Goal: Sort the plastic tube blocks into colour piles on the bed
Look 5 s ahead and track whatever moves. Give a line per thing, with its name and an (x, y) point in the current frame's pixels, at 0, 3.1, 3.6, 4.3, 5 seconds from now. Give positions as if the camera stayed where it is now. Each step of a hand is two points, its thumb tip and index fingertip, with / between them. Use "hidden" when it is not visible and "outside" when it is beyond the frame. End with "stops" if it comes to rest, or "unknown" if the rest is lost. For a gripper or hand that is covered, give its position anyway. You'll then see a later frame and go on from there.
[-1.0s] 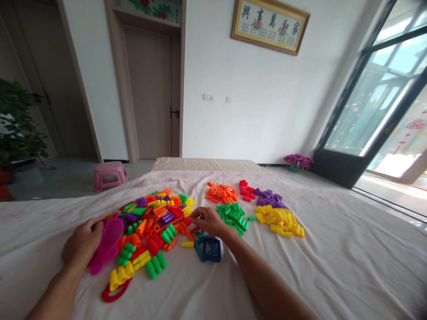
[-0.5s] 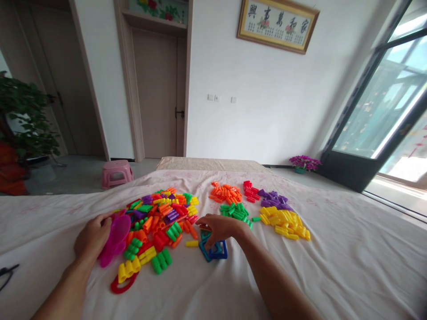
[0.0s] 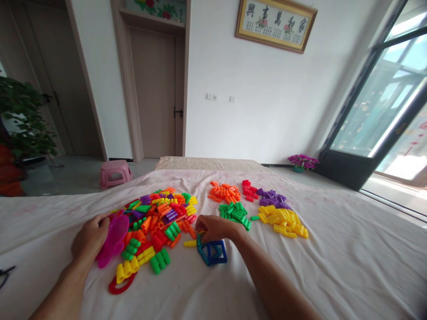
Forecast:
blue and teal magnetic tiles: (212, 252) (207, 264) stops
yellow rectangular magnetic tile: (201, 232) (196, 240) stops
red tube block: hidden (190, 218) (191, 216) (248, 189) hidden
right hand: (205, 244)/(197, 232) (244, 202)/(240, 202) (190, 221)/(194, 217) (248, 189)/(248, 187) (189, 210)/(189, 205)

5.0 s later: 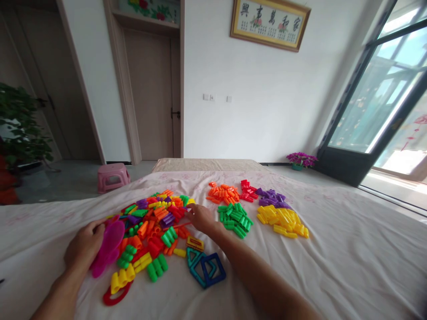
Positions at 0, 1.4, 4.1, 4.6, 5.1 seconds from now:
red tube block: (180, 212) (241, 191) hidden hidden hidden
right hand: (186, 213)/(187, 208) (239, 193)/(237, 189) (240, 198)/(238, 201) (236, 195)/(236, 197) (232, 194)/(232, 199)

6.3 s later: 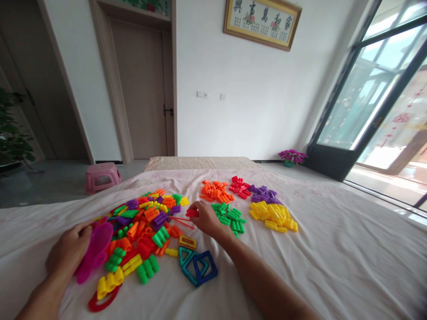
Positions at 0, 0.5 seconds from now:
red tube block: (192, 212) (237, 190)
right hand: (193, 218)/(190, 212) (236, 190)/(238, 184)

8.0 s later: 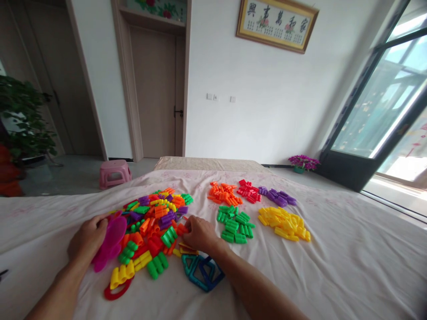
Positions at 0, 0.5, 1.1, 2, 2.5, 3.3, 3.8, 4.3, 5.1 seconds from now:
orange tube block: (182, 229) (195, 210) (216, 198) hidden hidden hidden hidden hidden hidden
orange single tube block: hidden (188, 236) (188, 236) (204, 206) (218, 196) hidden hidden hidden hidden
orange tube block: hidden (180, 225) (180, 225) (180, 225) (180, 225) (182, 225) (221, 194) hidden hidden
right hand: (182, 234)/(187, 228) (198, 213)/(198, 212) (214, 203)/(212, 198) (204, 208)/(205, 210) (218, 201)/(216, 193) (183, 228)/(184, 220) (218, 199)/(218, 191) (187, 221)/(182, 219) (192, 214)/(190, 213)

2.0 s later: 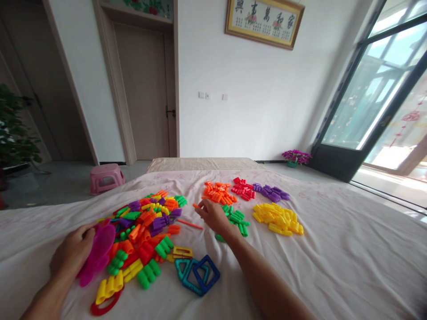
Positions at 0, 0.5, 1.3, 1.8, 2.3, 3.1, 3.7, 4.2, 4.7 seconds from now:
orange single tube block: (197, 208) (212, 197) hidden hidden hidden hidden hidden hidden hidden
orange tube block: (173, 229) (173, 229) (176, 229) (215, 194) hidden hidden hidden hidden hidden
orange tube block: hidden hidden hidden hidden hidden (182, 218) (183, 218) (201, 202) (203, 203)
yellow double tube block: hidden hidden hidden hidden hidden (174, 222) (176, 226) (182, 228) (182, 228)
right hand: (197, 210)/(199, 212) (213, 202)/(210, 194) (177, 232)/(178, 223) (212, 199)/(212, 191) (180, 225)/(175, 223) (186, 217)/(184, 216) (187, 217)/(184, 214) (203, 202)/(202, 202) (204, 204)/(201, 200)

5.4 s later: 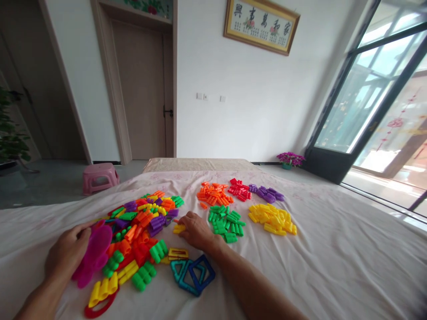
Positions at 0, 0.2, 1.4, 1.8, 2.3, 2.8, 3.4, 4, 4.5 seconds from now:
blue and teal magnetic tiles: (193, 275) (193, 275) (193, 275) (193, 275) (193, 275) (193, 261) stops
yellow rectangular magnetic tile: (178, 254) (178, 254) (178, 254) (178, 254) (175, 253) (188, 231) (191, 233) (193, 236) (193, 236)
yellow single tube block: (165, 260) (165, 260) (165, 260) (165, 260) (165, 260) (165, 260) (168, 258) (208, 204) (257, 194)
yellow double tube block: (179, 228) (179, 230) (260, 198) hidden hidden hidden hidden hidden hidden
right hand: (181, 235)/(178, 225) (182, 235)/(178, 227) (262, 196)/(261, 195) (230, 197)/(227, 194) (173, 266)/(174, 251) (189, 237)/(186, 230) (167, 262)/(170, 249) (211, 206)/(214, 205) (256, 194)/(258, 194)

